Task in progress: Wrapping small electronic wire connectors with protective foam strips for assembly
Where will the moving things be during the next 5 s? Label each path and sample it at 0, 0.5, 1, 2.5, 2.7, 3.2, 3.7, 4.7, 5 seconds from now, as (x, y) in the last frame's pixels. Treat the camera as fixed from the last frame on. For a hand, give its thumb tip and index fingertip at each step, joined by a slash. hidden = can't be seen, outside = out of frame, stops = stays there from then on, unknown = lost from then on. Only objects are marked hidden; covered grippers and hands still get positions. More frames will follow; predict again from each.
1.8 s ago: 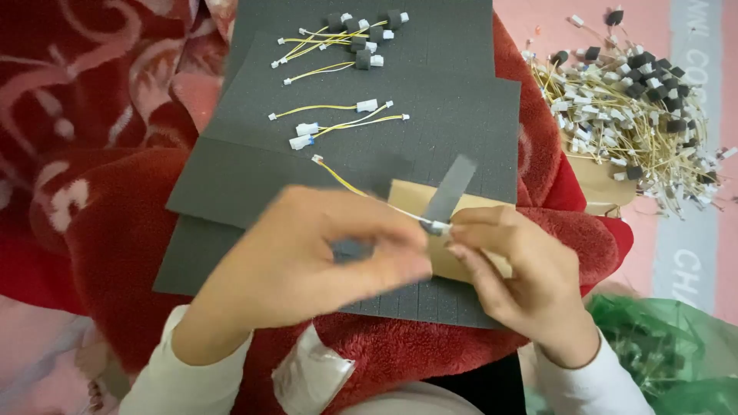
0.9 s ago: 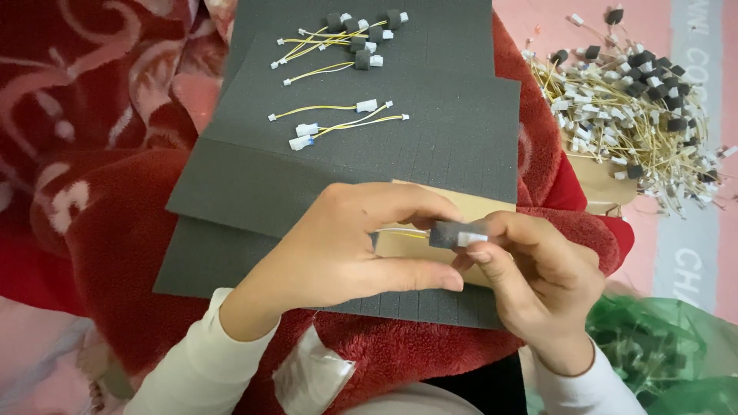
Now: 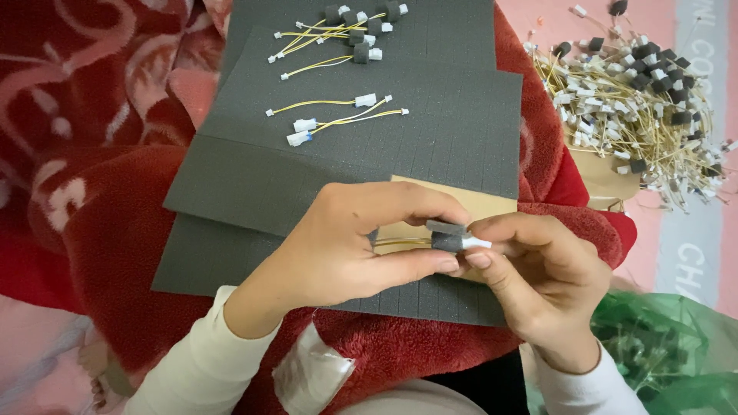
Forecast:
yellow and white wire with white connectors: (406, 242) (411, 240) (416, 239) (405, 249) (406, 249) (411, 245) (469, 250) (414, 251) (409, 251)
dark gray foam strip: (446, 235) (433, 203) (450, 242) (443, 242) (443, 243) (444, 247) (449, 245) (452, 252) (452, 255)
left hand: (444, 269)/(460, 224) (430, 211)/(434, 207) (453, 264)/(466, 229) (445, 275)/(457, 230) (442, 274)/(457, 232) (436, 273)/(460, 232) (441, 256)/(466, 238) (449, 289)/(463, 236) (449, 283)/(448, 249)
right hand: (473, 257)/(485, 230) (464, 261)/(472, 256) (478, 257)/(496, 243) (475, 263)/(480, 238) (473, 265)/(481, 238) (468, 278)/(482, 245) (472, 267)/(478, 248) (475, 268)/(483, 249) (474, 267)/(484, 213)

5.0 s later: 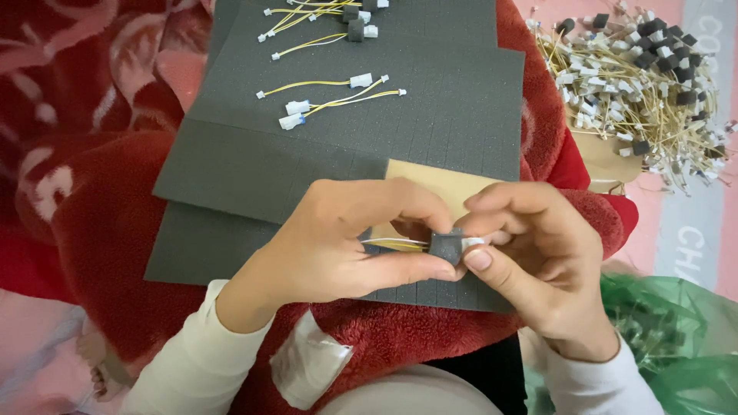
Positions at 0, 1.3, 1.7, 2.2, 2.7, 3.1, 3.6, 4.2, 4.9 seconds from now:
yellow and white wire with white connectors: (401, 242) (313, 46) stops
dark gray foam strip: (446, 247) (355, 45) stops
yellow and white wire with white connectors: (316, 82) (329, 97) (340, 69) (374, 156) (386, 130) (392, 123) (395, 127) (500, 85) (401, 118)
dark gray foam strip: hidden hidden hidden hidden (363, 200) (367, 198) (345, 188) (360, 187) (394, 214)
left hand: (445, 274)/(443, 239) (320, 90)/(318, 93) (333, 69)/(325, 65) (355, 235)/(346, 149) (349, 240)/(368, 163) (356, 248)/(359, 202) (322, 181)/(326, 190) (337, 212)/(346, 180) (397, 223)/(391, 217)
right hand: (471, 257)/(481, 201) (431, 203)/(417, 176) (438, 183)/(461, 97) (441, 173)/(429, 169) (453, 169)/(445, 160) (458, 162)/(452, 153) (462, 161)/(450, 152) (541, 172)/(532, 155) (491, 191)/(466, 173)

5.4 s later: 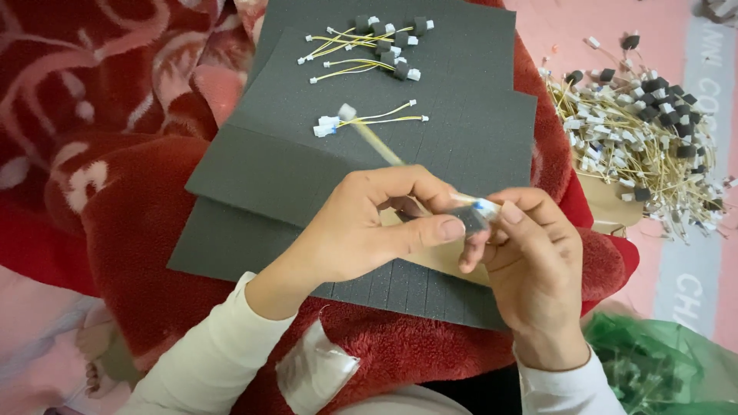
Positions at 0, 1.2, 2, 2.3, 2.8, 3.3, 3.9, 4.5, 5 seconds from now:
yellow and white wire with white connectors: (398, 164) (402, 150) (404, 150) (415, 150) (403, 156) (406, 159) (449, 240) (411, 225) (408, 239)
dark gray foam strip: (464, 219) (461, 195) (460, 197) (454, 206) (452, 216) (460, 199) (476, 175) (474, 217) (468, 218)
left hand: (451, 234)/(449, 226) (454, 213)/(446, 217) (454, 212)/(446, 218) (452, 218)/(444, 221) (453, 221)/(450, 211) (427, 210)/(434, 199) (469, 217)/(432, 228) (468, 261)/(460, 239) (442, 263)/(450, 235)
right hand: (513, 210)/(494, 199) (496, 215)/(491, 210) (492, 219)/(487, 214) (465, 237)/(486, 226) (481, 224)/(494, 213) (480, 229)/(493, 209) (467, 249)/(471, 251) (476, 251)/(491, 242) (466, 272)/(482, 248)

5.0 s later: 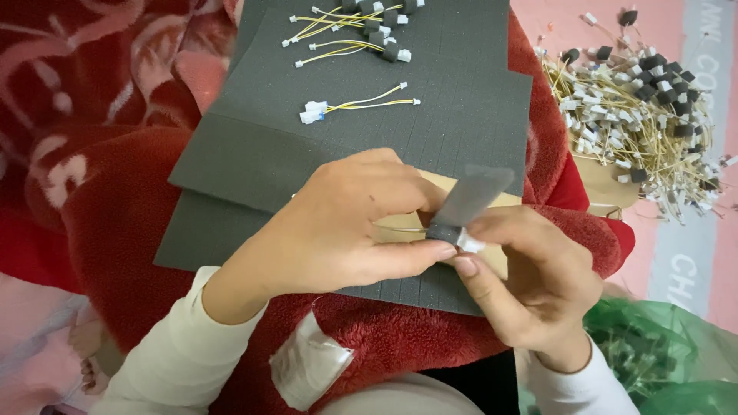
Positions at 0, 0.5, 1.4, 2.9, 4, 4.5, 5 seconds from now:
yellow and white wire with white connectors: (401, 228) (407, 241) (414, 237) (431, 238) (413, 254) (401, 227) (350, 37)
dark gray foam strip: (464, 205) (454, 234) (462, 240) (454, 240) (454, 249) (455, 235) (378, 48)
left hand: (437, 253)/(445, 224) (448, 264)/(468, 223) (449, 266)/(471, 233) (453, 271)/(465, 231) (449, 271)/(459, 249) (442, 243)/(439, 235) (365, 63)/(371, 41)
right hand: (462, 262)/(478, 237) (475, 256)/(495, 234) (473, 261)/(490, 237) (473, 256)/(485, 234) (475, 263)/(479, 237) (465, 238)/(464, 229) (478, 191)/(469, 162)

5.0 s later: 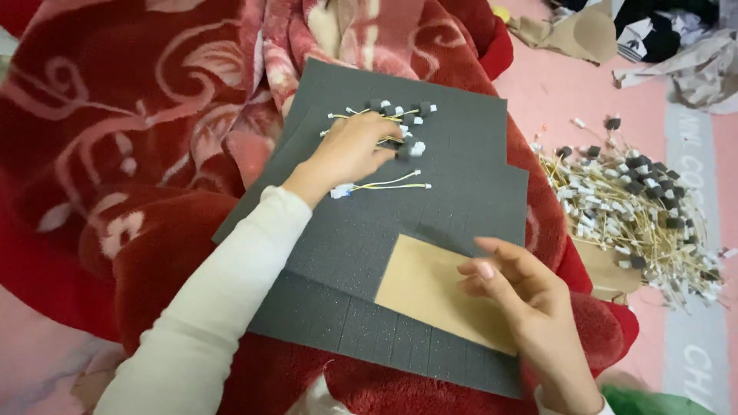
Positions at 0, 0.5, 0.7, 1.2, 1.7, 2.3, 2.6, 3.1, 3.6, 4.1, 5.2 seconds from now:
yellow and white wire with white connectors: (378, 184) (396, 175) (443, 203) (479, 198) (478, 198) (480, 202) (509, 201) (527, 219) (412, 247) (415, 230) (418, 225)
dark gray foam strip: hidden hidden hidden (386, 273) (389, 272) (364, 241) (367, 233) (431, 276) (453, 285) (454, 259) (450, 258)
left hand: (390, 154)/(396, 138) (390, 191)/(389, 194) (437, 233)/(433, 238) (375, 317)/(381, 280) (377, 308)/(384, 278) (341, 243)/(341, 251) (336, 257)/(343, 232) (432, 310)/(443, 252) (433, 298)/(440, 292) (447, 273)/(445, 276) (449, 271)/(441, 278)
right hand: (487, 269)/(478, 242) (476, 272)/(462, 256) (428, 267)/(412, 268) (455, 240)/(447, 238) (455, 240)/(448, 239) (459, 242)/(450, 239) (485, 246)/(469, 249) (505, 280)/(484, 291) (475, 289)/(447, 249) (472, 284)/(468, 271) (469, 283)/(464, 270)

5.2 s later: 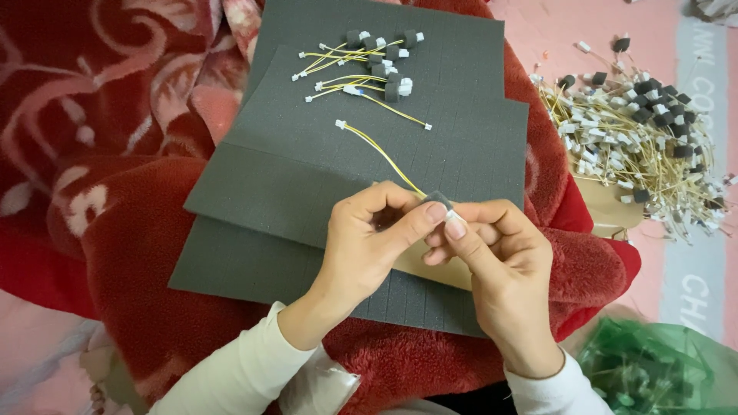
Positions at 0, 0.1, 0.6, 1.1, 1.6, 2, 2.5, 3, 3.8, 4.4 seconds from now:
yellow and white wire with white connectors: (392, 164) (392, 167) (388, 192) (379, 179) (407, 184) (433, 246) (403, 235) (403, 239) (404, 245) (472, 242)
dark gray foam strip: (436, 204) (436, 205) (422, 245) (429, 221) (485, 183) (465, 188) (476, 219) (467, 240) (455, 227) (452, 233)
left hand: (434, 218)/(426, 226) (436, 220)/(427, 227) (428, 227)/(433, 239) (436, 243)/(437, 212) (419, 235)/(432, 220) (442, 219)/(426, 219) (449, 254)/(456, 233) (453, 262)/(465, 236) (443, 261)/(461, 219) (437, 246)/(458, 221)
right hand: (456, 230)/(451, 216) (457, 230)/(452, 219) (441, 265)/(453, 240) (475, 233)/(467, 220) (464, 251)/(480, 228) (448, 266)/(461, 248) (467, 263)/(479, 247) (467, 264)/(482, 240) (468, 264)/(479, 241) (474, 258)/(483, 235)

